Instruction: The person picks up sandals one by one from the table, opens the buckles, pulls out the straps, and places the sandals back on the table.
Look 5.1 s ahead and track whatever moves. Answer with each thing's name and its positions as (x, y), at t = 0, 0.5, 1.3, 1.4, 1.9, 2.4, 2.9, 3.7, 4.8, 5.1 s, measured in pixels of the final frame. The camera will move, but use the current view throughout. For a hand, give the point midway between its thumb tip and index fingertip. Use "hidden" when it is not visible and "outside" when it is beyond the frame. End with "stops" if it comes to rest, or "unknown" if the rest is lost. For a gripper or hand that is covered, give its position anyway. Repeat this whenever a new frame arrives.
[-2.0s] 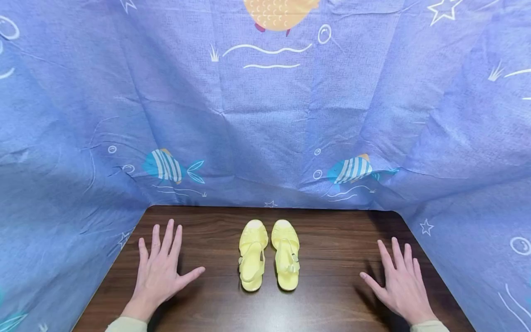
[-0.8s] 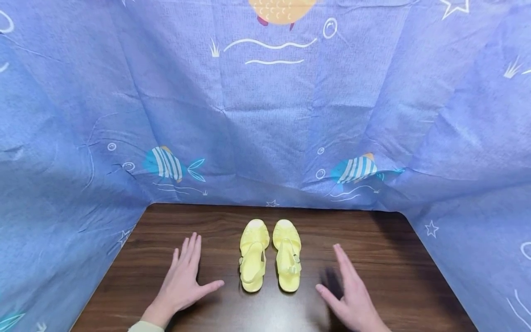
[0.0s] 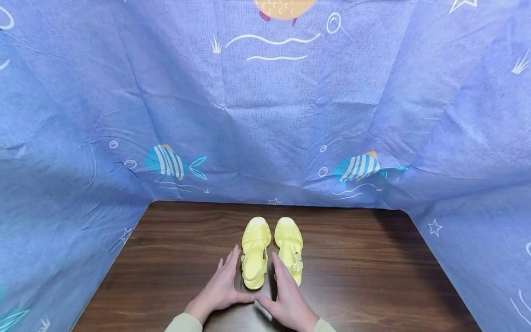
yellow sandal: (255, 252) (255, 253) (253, 264) (253, 267) (253, 281) (255, 287) stops
left hand: (246, 274) (249, 274) (247, 289) (247, 292) (247, 309) (250, 318) (246, 316) (239, 311) stops
right hand: (264, 276) (262, 274) (255, 288) (254, 292) (254, 309) (258, 317) (262, 312) (244, 297) (245, 311) (243, 311)

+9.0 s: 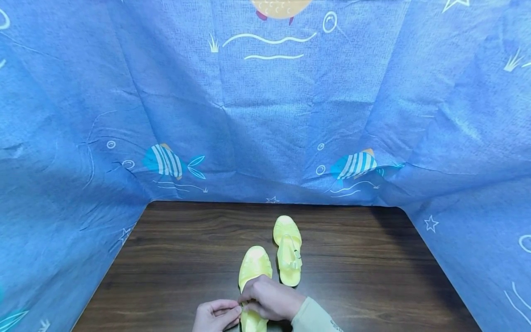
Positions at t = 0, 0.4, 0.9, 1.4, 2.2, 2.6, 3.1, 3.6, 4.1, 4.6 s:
right hand: (240, 312) (241, 312) (241, 312) (241, 313) (240, 311) (241, 309) (238, 306) (238, 303) (246, 300) (245, 303)

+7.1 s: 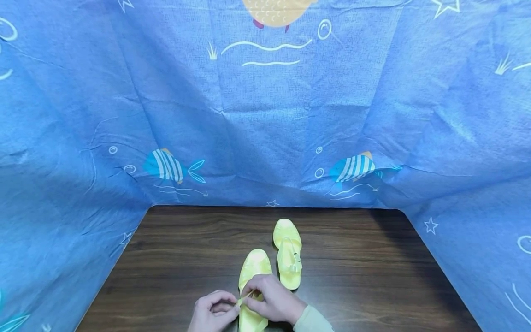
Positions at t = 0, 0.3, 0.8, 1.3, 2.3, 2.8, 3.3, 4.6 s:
right hand: (243, 303) (249, 299) (250, 295) (251, 292) (243, 307) (251, 305) (264, 311) (257, 311)

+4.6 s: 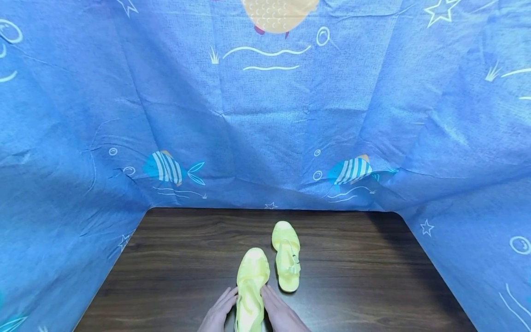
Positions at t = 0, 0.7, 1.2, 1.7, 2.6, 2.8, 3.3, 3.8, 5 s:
yellow sandal: (251, 290) (249, 272) (250, 261) stops
yellow sandal: (287, 256) (287, 256) (287, 256) (287, 256) (287, 256) (287, 256) (287, 256) (287, 256) (288, 284)
left hand: (244, 317) (243, 298) (243, 283) (242, 280) (260, 326) (277, 317) (283, 292) (284, 281) (284, 310)
right hand: (256, 312) (252, 292) (254, 281) (255, 279) (277, 313) (292, 307) (305, 285) (296, 277) (292, 310)

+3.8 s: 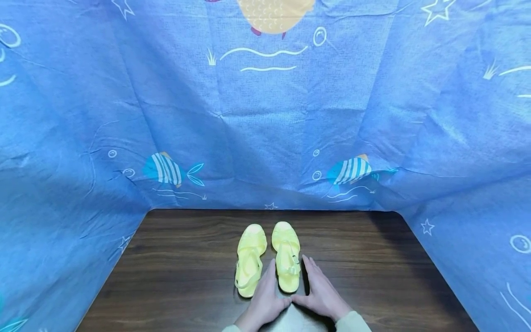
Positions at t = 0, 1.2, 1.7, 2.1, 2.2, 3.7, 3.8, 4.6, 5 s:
yellow sandal: (287, 257) (287, 284) (286, 287) stops
left hand: (284, 281) (284, 311) (279, 312) unknown
right hand: (296, 278) (292, 310) (291, 315) (297, 315) (301, 312) (302, 310) (301, 310) (300, 314) (300, 314)

